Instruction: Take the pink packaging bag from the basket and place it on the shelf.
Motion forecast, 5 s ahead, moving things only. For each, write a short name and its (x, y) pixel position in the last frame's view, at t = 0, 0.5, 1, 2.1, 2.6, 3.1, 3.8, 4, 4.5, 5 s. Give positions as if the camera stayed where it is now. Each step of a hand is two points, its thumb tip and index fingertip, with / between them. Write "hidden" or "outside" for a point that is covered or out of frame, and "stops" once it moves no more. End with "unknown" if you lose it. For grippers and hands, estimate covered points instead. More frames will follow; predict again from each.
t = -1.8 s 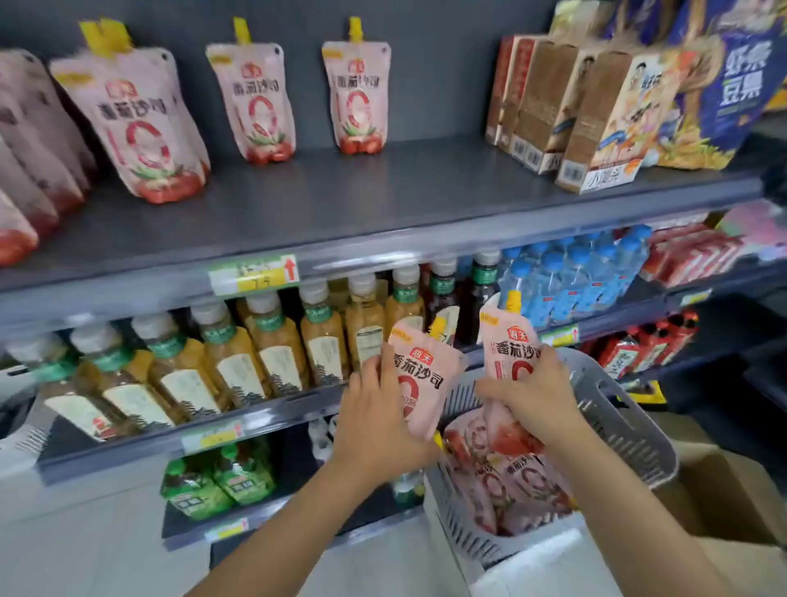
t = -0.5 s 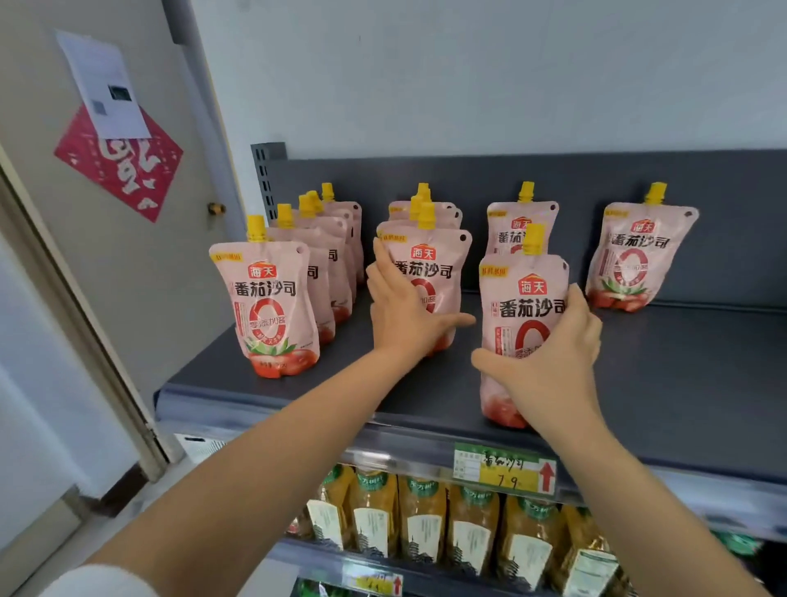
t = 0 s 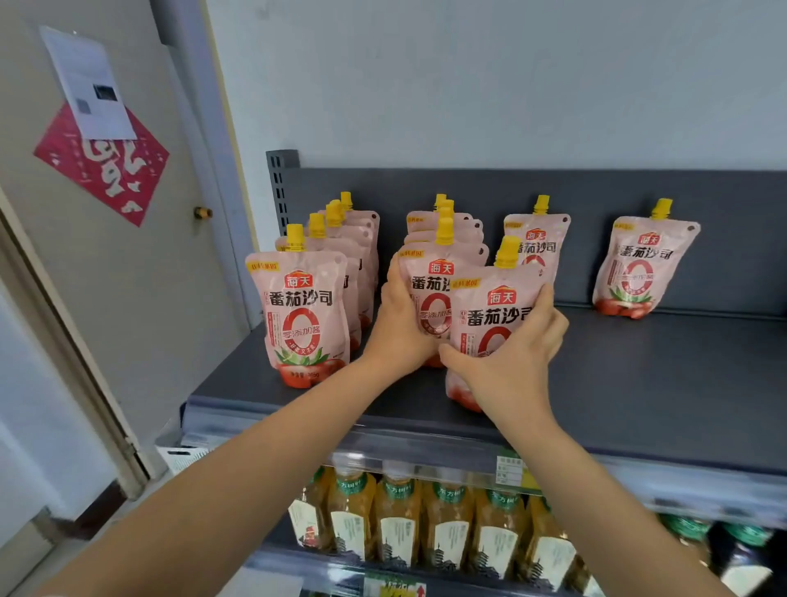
pink ketchup pouch: (494, 330) (444, 318) (438, 326) stops
left hand: (469, 323)/(408, 253) (386, 318)/(399, 293) (618, 526)/(608, 416) outside outside outside outside outside outside outside
right hand: (440, 345)/(544, 277) (382, 323)/(498, 272) (688, 558)/outside outside outside outside outside outside outside outside

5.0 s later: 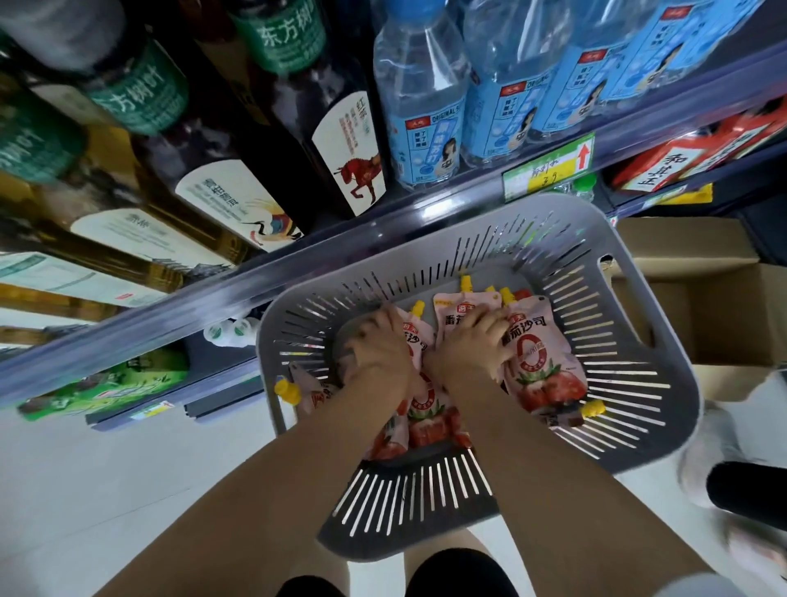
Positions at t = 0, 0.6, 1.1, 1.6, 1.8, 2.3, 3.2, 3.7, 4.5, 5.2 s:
pink ketchup pouch: (400, 345) (389, 355) (230, 520) hidden hidden hidden hidden hidden hidden hidden
pink ketchup pouch: (465, 345) (463, 357) (418, 444) hidden hidden hidden hidden hidden hidden hidden
left hand: (419, 383)/(378, 305) (424, 389)/(368, 318) (302, 582)/(255, 377) unknown
right hand: (426, 347)/(489, 302) (439, 348)/(487, 329) (350, 413)/(510, 343) unknown

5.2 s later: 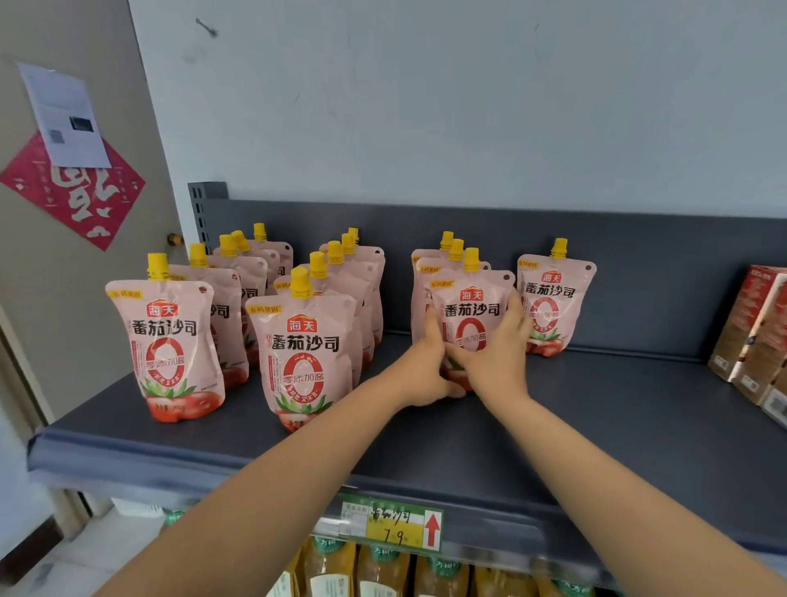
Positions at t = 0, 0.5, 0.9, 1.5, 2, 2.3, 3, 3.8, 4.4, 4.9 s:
pink ketchup pouch: (471, 326) (448, 319) (443, 325) stops
left hand: (466, 389)/(428, 298) (448, 375)/(413, 290) (454, 394)/(399, 304) outside/(602, 549) outside outside outside outside outside outside
right hand: (443, 342)/(507, 286) (421, 343)/(480, 288) (465, 359)/(514, 301) outside outside outside outside outside outside outside

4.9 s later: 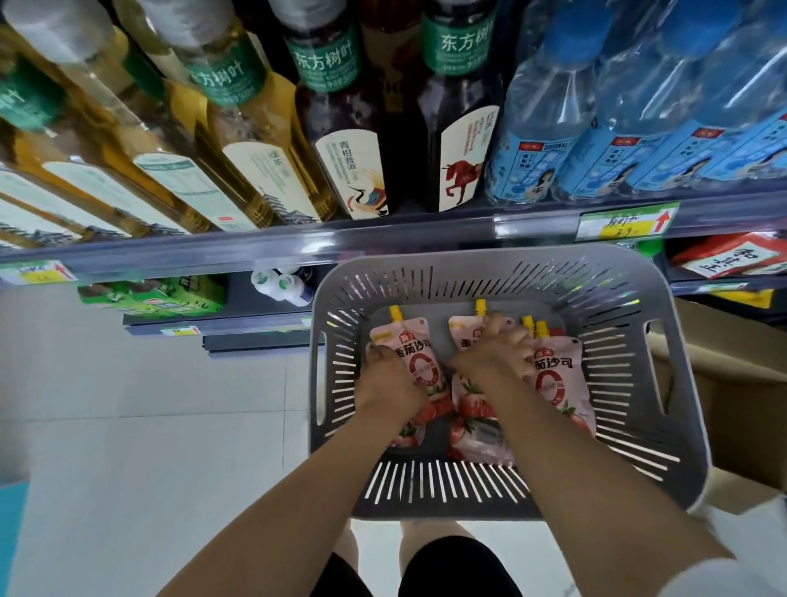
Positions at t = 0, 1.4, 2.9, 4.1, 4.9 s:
pink ketchup pouch: (413, 367) (344, 404) hidden hidden hidden
pink ketchup pouch: (477, 363) (525, 590) hidden hidden hidden
left hand: (423, 387)/(378, 348) (383, 516)/(330, 345) unknown
right hand: (445, 356)/(497, 319) (492, 484)/(505, 503) unknown

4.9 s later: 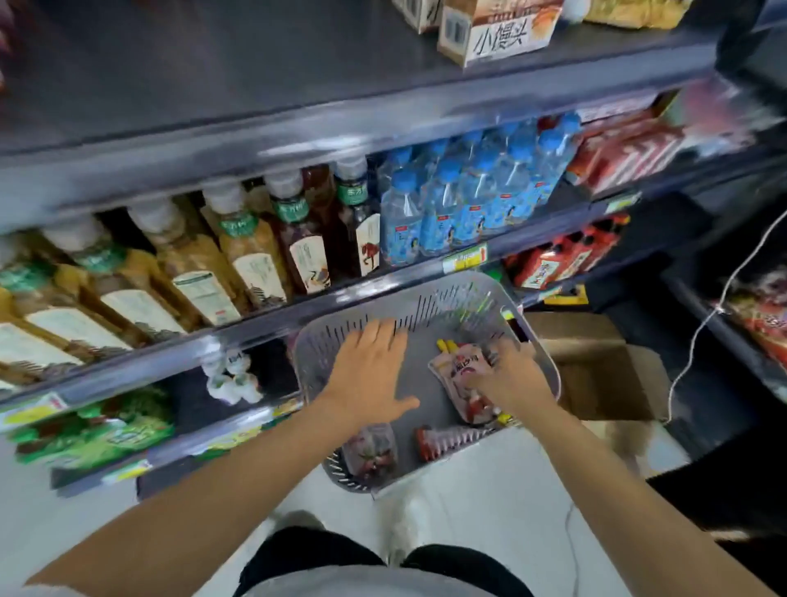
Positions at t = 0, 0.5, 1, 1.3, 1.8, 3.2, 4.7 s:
pink ketchup pouch: hidden hidden hidden (442, 366) (442, 366) (399, 380) outside
pink ketchup pouch: (470, 382) (467, 378) (465, 379) (463, 364) (478, 361) (477, 367) outside
left hand: (425, 395)/(403, 321) (414, 386)/(392, 338) (411, 400)/(393, 366) (421, 397)/(409, 371) (473, 381)/(468, 387) (424, 410)/(377, 352) outside
right hand: (458, 370)/(489, 350) (443, 393)/(470, 353) (448, 401)/(475, 345) (434, 373)/(474, 334) (454, 372)/(498, 329) (450, 376)/(501, 331) outside

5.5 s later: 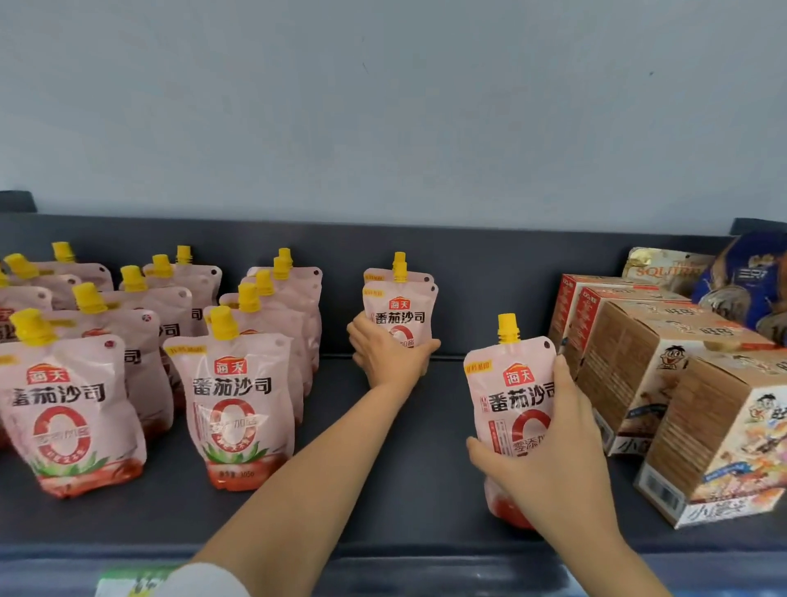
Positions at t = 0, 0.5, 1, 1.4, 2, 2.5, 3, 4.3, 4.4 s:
pink ketchup pouch: (400, 326) (401, 329) (400, 333) (396, 310) (396, 310) hidden hidden hidden hidden
pink ketchup pouch: (516, 425) (520, 429) (540, 440) (403, 348) (404, 354) (452, 468) hidden hidden hidden
left hand: (438, 337)/(373, 314) (438, 346)/(378, 316) (420, 377)/(359, 335) (397, 422)/(387, 354) (411, 405)/(376, 335) outside outside outside outside
right hand: (466, 444)/(557, 347) (453, 451)/(575, 360) (474, 448)/(599, 373) (363, 356)/(452, 307) (405, 383)/(468, 318) outside outside outside outside

